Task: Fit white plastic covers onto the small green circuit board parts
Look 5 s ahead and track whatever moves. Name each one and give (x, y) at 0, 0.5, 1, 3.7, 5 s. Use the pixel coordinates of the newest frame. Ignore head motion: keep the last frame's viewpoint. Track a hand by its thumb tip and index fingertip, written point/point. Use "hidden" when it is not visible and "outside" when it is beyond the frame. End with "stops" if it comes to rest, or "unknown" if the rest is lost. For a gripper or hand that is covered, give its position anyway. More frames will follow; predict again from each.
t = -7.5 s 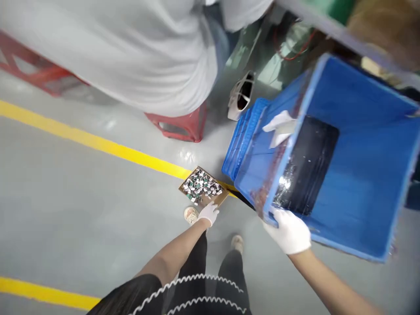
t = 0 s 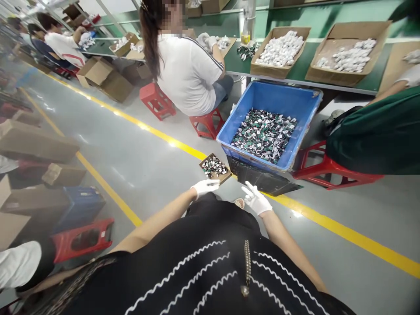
right hand: (252, 185)/(245, 184) (291, 191)/(267, 189) (280, 183)/(250, 172) (255, 144)/(270, 140) (250, 144)/(253, 138)

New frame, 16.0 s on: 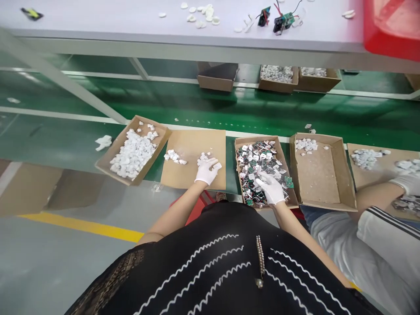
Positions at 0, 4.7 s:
right hand: (256, 179)/(256, 172) (187, 160)/(186, 156)

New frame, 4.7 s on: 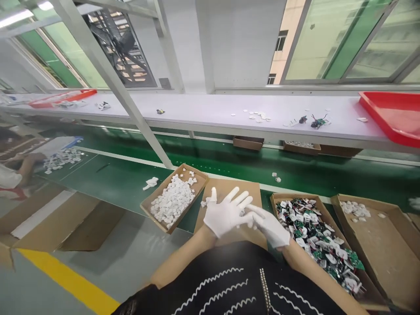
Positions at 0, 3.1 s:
right hand: (253, 212)/(242, 207) (268, 220)/(265, 223)

